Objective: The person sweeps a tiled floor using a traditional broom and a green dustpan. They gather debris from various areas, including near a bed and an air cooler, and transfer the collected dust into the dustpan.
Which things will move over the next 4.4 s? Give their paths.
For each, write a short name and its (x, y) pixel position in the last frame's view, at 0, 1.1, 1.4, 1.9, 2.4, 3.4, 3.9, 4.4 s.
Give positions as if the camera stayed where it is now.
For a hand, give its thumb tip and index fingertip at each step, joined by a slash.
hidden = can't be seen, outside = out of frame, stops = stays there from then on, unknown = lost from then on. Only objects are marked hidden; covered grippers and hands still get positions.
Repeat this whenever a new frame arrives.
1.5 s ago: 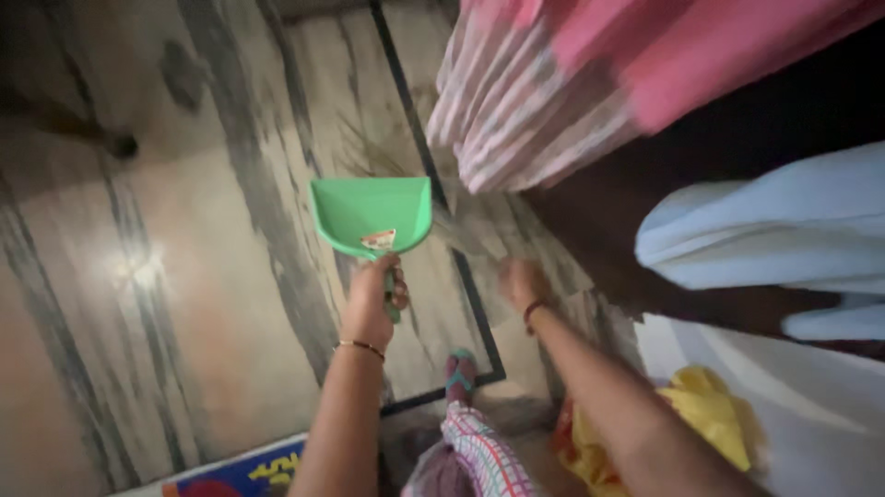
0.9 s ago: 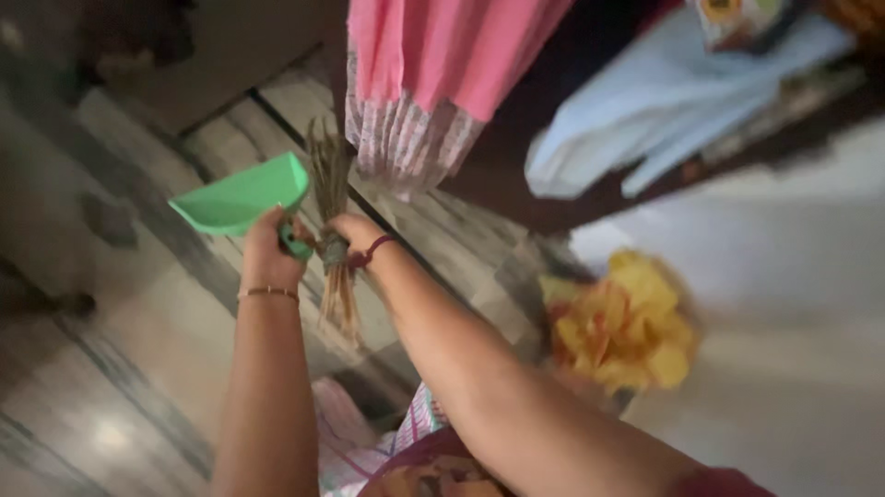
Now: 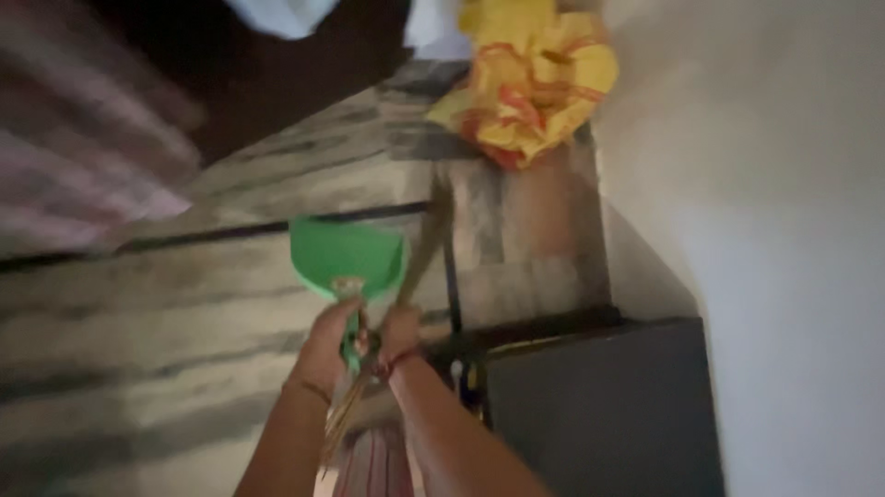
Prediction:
green plastic dustpan: (347, 260) (463, 188) (460, 180) (442, 166) (421, 164) (307, 248) (270, 305) (250, 314)
straw hand broom: (408, 290) (516, 240) (464, 233) (479, 207) (448, 181) (359, 282) (332, 323) (315, 330)
left hand: (359, 299)/(362, 307) (459, 212)/(456, 222) (453, 202)/(452, 212) (432, 190)/(433, 200) (416, 192)/(418, 202) (318, 282)/(321, 288) (276, 340)/(280, 346) (261, 349)/(268, 357)
right hand: (394, 310)/(387, 316) (511, 250)/(512, 256) (471, 261)/(468, 256) (487, 248)/(485, 236) (458, 210)/(454, 207) (382, 300)/(375, 283) (339, 335)/(342, 332) (346, 358)/(343, 348)

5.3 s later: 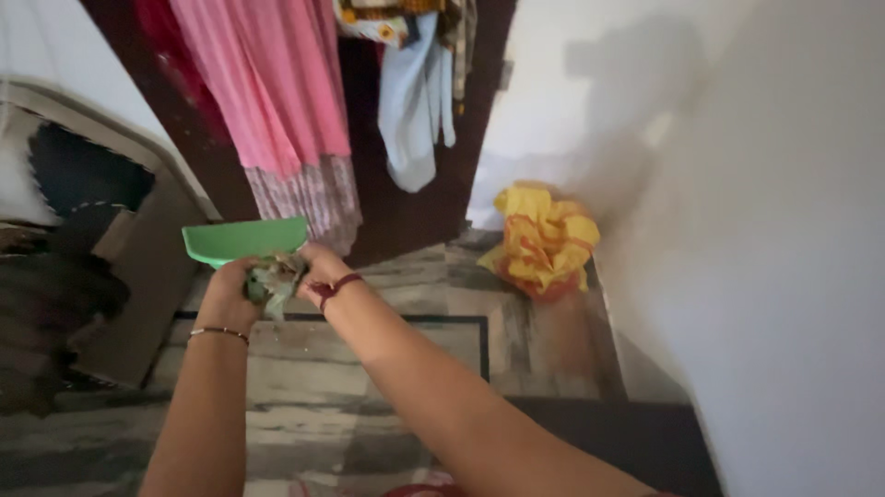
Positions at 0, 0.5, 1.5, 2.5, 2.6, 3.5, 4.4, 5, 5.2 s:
green plastic dustpan: (246, 240) (150, 218) (109, 59) (105, 56) (101, 59) (134, 131) (320, 232) (364, 239) (368, 235)
straw hand broom: (277, 279) (203, 210) (207, 170) (235, 203) (241, 207) (300, 290) (397, 341) (405, 346) (401, 337)
dark brown wooden door: (353, 124) (353, 124) (303, 76) (290, 115) (288, 127) (311, 189) (429, 220) (478, 222) (483, 207)
left hand: (251, 255)/(259, 251) (178, 188)/(193, 185) (133, 69)/(141, 74) (149, 75)/(171, 71) (147, 75)/(170, 68) (191, 146)/(218, 143) (370, 243)/(376, 240) (423, 250)/(441, 254) (434, 250)/(448, 255)
right hand: (285, 236)/(275, 241) (217, 188)/(202, 185) (216, 160)/(206, 152) (243, 186)/(236, 180) (250, 192)/(243, 188) (319, 261)/(310, 263) (400, 327)/(402, 314) (431, 344)/(429, 347) (423, 337)/(422, 338)

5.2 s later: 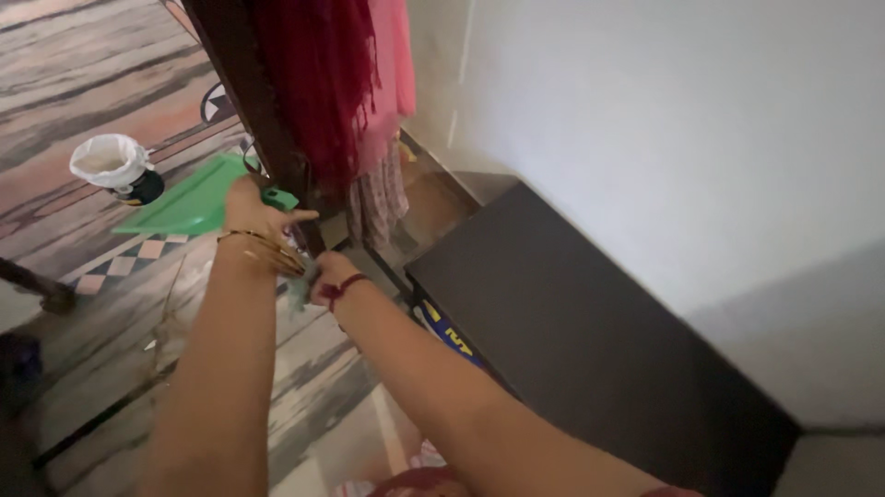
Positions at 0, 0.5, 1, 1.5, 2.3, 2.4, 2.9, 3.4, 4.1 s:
green plastic dustpan: (191, 203) (216, 187) (252, 161) (204, 256) (81, 355) (62, 346) (19, 298) (27, 312) (36, 321)
straw hand broom: (295, 269) (292, 275) (327, 264) (322, 285) (202, 317) (173, 292) (121, 249) (110, 258) (119, 291)
dark brown wooden door: (277, 117) (310, 121) (340, 107) (339, 137) stops
left hand: (263, 176)/(279, 175) (294, 166)/(302, 176) (319, 158)/(315, 153) (261, 262)/(262, 261) (197, 342)/(192, 339) (198, 345)/(183, 332) (172, 300)/(137, 282) (177, 321)/(138, 308) (179, 321)/(139, 309)
right hand: (312, 255)/(313, 258) (302, 261)/(301, 263) (305, 255)/(301, 256) (297, 271)/(295, 276) (187, 332)/(197, 294) (165, 318)/(167, 287) (119, 276)/(119, 267) (86, 256)/(87, 272) (101, 281)/(106, 303)

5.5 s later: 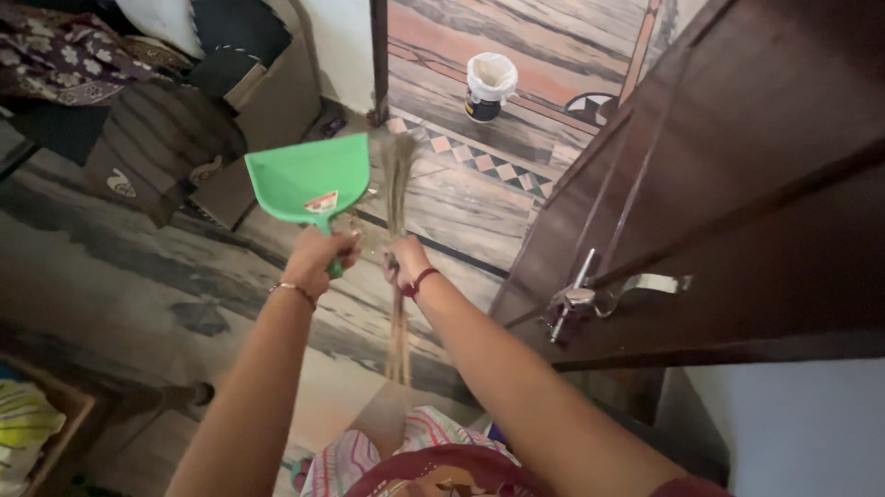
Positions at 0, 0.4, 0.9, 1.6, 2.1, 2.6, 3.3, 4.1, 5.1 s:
green plastic dustpan: (311, 181) (300, 209) (184, 209) outside outside outside outside outside outside
straw hand broom: (397, 232) (388, 243) (267, 281) (31, 196) outside outside outside outside outside
left hand: (358, 231)/(349, 229) (301, 234)/(311, 257) (188, 241)/(199, 251) outside outside outside outside outside outside
right hand: (384, 242)/(384, 247) (373, 253)/(378, 259) (240, 266)/(240, 270) outside/(14, 202) outside outside outside outside outside

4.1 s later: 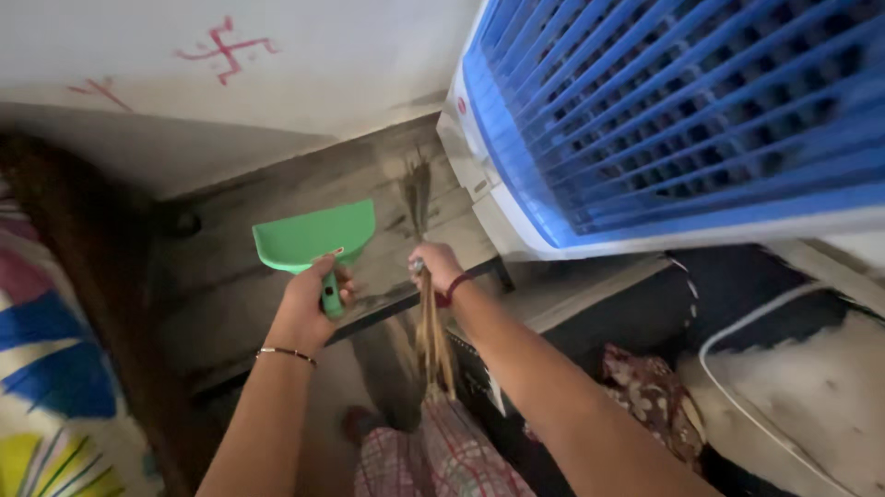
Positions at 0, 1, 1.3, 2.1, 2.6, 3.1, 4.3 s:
green plastic dustpan: (317, 237) (347, 198) (344, 209) (338, 231) (330, 236) (303, 231) (292, 239)
straw hand broom: (419, 255) (450, 230) (416, 238) (400, 224) (387, 235) (354, 256) (407, 206)
left hand: (328, 258)/(340, 261) (357, 218)/(365, 216) (353, 222)/(361, 223) (350, 245)/(360, 249) (338, 250)/(350, 251) (309, 246)/(322, 244) (300, 259)/(316, 249)
right hand: (415, 252)/(415, 261) (445, 243)/(444, 246) (432, 265)/(436, 262) (437, 236)/(432, 230) (402, 237)/(395, 230) (365, 253)/(365, 254) (447, 227)/(440, 221)

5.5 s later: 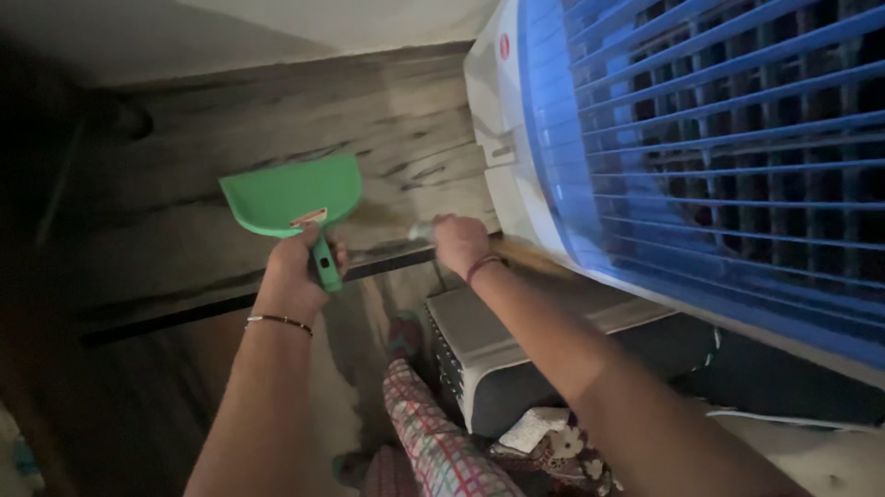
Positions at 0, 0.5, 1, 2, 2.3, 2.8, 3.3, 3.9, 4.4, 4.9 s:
green plastic dustpan: (293, 196) (296, 192) (252, 182) (181, 164) (134, 140) (74, 113) (62, 108) (174, 312) (226, 341) (278, 368)
straw hand broom: (408, 231) (402, 273) (389, 229) (297, 204) (256, 193) (283, 163) (259, 84) (293, 155) (263, 197) (261, 355)
left hand: (311, 226)/(323, 226) (310, 220)/(321, 227) (276, 214)/(286, 219) (198, 189)/(211, 181) (159, 173)/(176, 173) (92, 158)/(121, 160) (69, 139)/(91, 131) (186, 316)/(196, 302) (241, 335)/(247, 320) (288, 355)/(279, 346)
right hand: (443, 236)/(442, 232) (452, 283)/(452, 276) (418, 236)/(417, 237) (327, 206)/(329, 207) (264, 202)/(270, 195) (217, 197)/(221, 185) (201, 153)/(197, 144) (243, 217)/(251, 215) (302, 221)/(313, 219) (289, 297)/(288, 285)

